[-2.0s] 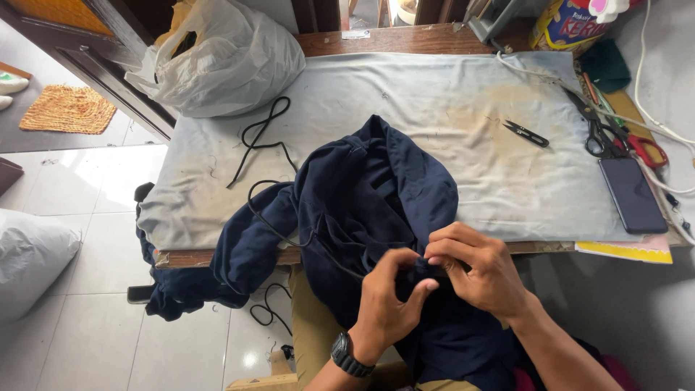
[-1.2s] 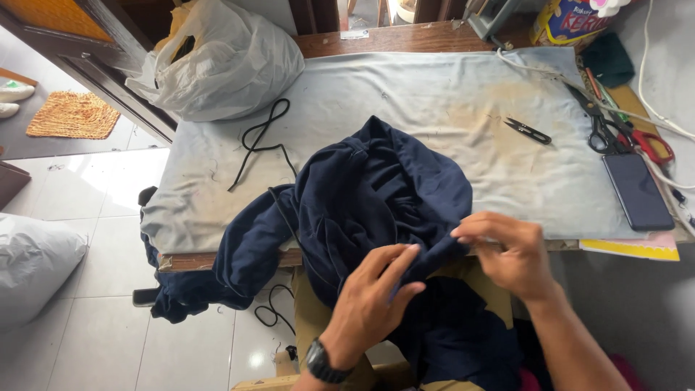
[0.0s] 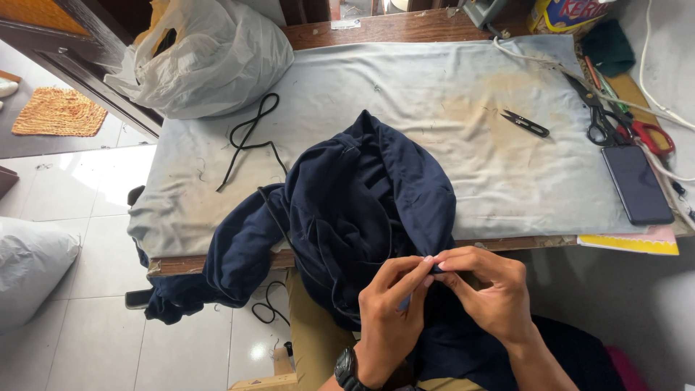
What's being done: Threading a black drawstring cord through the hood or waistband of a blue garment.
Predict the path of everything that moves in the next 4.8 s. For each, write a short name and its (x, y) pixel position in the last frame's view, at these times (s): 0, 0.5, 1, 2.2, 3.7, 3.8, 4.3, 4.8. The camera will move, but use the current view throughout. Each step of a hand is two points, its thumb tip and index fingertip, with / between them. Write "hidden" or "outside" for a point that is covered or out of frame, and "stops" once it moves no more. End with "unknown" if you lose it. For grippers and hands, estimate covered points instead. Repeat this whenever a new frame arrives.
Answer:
left hand: (426, 273)/(433, 258) (444, 289)/(445, 284) (446, 288)/(441, 276) (453, 307)/(434, 261) (437, 287)/(428, 256) (441, 287)/(434, 253) (453, 301)/(442, 268) (443, 295)/(428, 258)

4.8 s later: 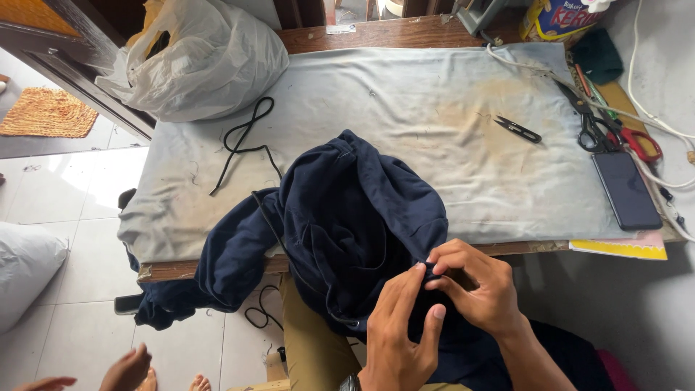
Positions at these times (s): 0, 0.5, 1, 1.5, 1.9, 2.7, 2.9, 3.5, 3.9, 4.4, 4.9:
black drawstring cord: (256, 149) (257, 149) (254, 150) (252, 151) (251, 153) (247, 153) (246, 155) (244, 153) (245, 153) (244, 153) (240, 151)
left hand: (438, 303)/(424, 266) (445, 314)/(429, 275) (427, 292)/(424, 265) (409, 286)/(414, 278) (401, 287)/(415, 280) (418, 299)/(402, 296) (422, 303)/(409, 299) (403, 290)/(400, 288) (399, 294)/(393, 284) (379, 320)/(385, 306) (408, 310)/(390, 259)
right hand: (429, 280)/(435, 276) (425, 280)/(420, 269) (428, 277)/(429, 270) (433, 290)/(419, 286) (417, 280)/(404, 275) (410, 290)/(405, 292) (408, 288)/(412, 297) (408, 279)/(413, 282) (445, 247)/(447, 255) (498, 188)/(504, 200) (487, 188)/(494, 195)

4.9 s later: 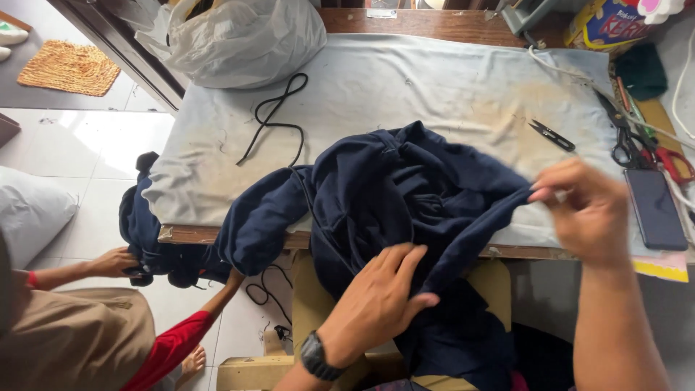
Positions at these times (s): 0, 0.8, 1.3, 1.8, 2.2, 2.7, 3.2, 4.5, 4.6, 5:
left hand: (440, 299)/(424, 247) (455, 251)/(455, 250) (453, 259)/(453, 262) (434, 273)/(455, 260) (429, 293)/(458, 273) (440, 279)/(455, 255) (431, 298)/(453, 271) (459, 311)/(460, 279) (460, 312)/(463, 280) (451, 295)/(454, 264)
right hand: (530, 188)/(536, 195) (461, 250)/(467, 243) (451, 268)/(452, 251) (444, 281)/(458, 281) (448, 277)/(443, 260) (452, 282)/(460, 279) (443, 285)/(455, 269) (454, 280)/(453, 268) (456, 277)/(454, 270) (456, 283)/(456, 284)

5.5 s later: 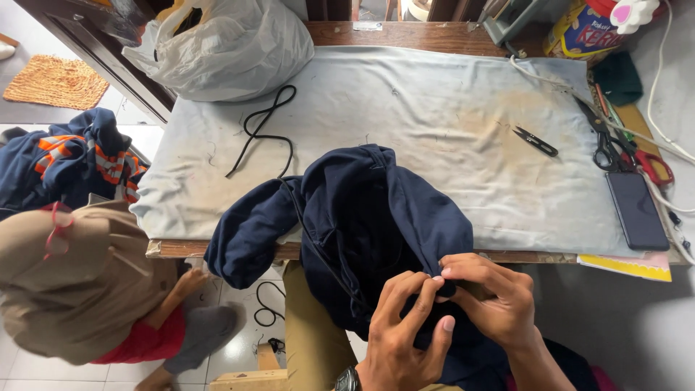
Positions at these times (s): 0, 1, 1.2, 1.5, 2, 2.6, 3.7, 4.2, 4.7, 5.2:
navy blue hoodie: (372, 239) (372, 238) (371, 239) (371, 239) (372, 239) (371, 240) (371, 244) (372, 247) (372, 248) (387, 245)
left hand: (449, 314)/(441, 280) (449, 312)/(444, 279) (446, 311)/(443, 280) (452, 318)/(444, 284) (429, 305)/(429, 275) (448, 315)/(438, 286) (441, 288)/(436, 275) (430, 291)/(433, 297) (418, 289)/(421, 281) (388, 310)/(385, 312)
right hand: (441, 287)/(446, 274) (440, 288)/(447, 282) (439, 284)/(449, 286) (441, 284)/(441, 276) (443, 281)/(448, 279) (449, 289)/(448, 282) (442, 284)/(441, 282) (440, 283)/(419, 274) (431, 272)/(443, 286) (530, 185)/(527, 202)

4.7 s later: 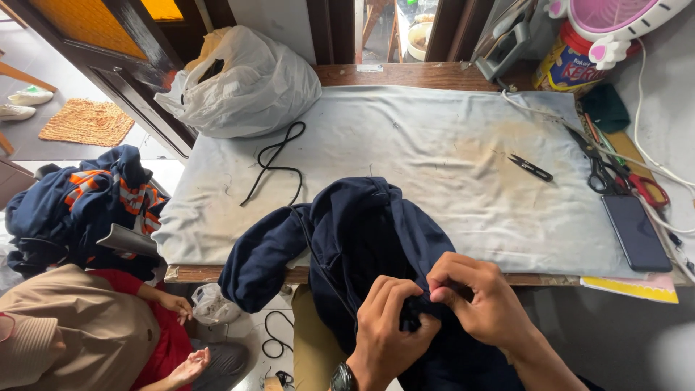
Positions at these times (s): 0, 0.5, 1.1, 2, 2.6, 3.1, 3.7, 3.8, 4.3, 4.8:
navy blue hoodie: (372, 266) (388, 265) (408, 270) (380, 266) (379, 263) stops
black drawstring cord: (287, 168) (289, 169) (280, 187) (289, 170) (294, 169) (295, 166) stops
left hand: (416, 305)/(418, 296) (391, 329)/(389, 331) (359, 348)/(333, 357) (443, 293)/(445, 275) (447, 277)/(439, 279) (441, 276)/(440, 281) (434, 281)/(438, 274) (438, 284)/(439, 277) (437, 285)/(434, 288) (432, 285)/(443, 276)
right hand: (427, 288)/(440, 301) (510, 206)/(511, 221) (611, 145)/(607, 161) (444, 275)/(447, 279) (445, 279)/(438, 277) (445, 287)/(442, 268) (436, 295)/(433, 289) (440, 296)/(438, 286) (444, 298)/(427, 267) (438, 299)/(438, 291)

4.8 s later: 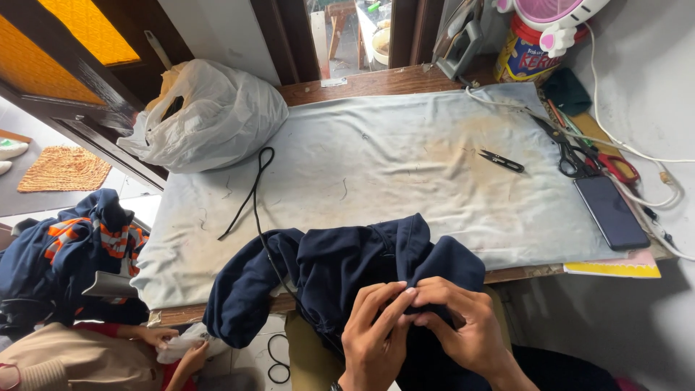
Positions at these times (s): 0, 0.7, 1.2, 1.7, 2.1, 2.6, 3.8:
left hand: (405, 302)/(414, 292) (399, 317)/(405, 309) (407, 316)/(390, 315) (420, 327)/(409, 327) (412, 326)/(405, 313) (418, 324)/(410, 313) (423, 331)/(421, 314)
right hand: (413, 315)/(412, 306) (412, 332)/(407, 323) (413, 321)/(404, 307) (410, 332)/(405, 320) (411, 326)/(417, 325) (412, 319)/(412, 313) (415, 323)/(418, 309)

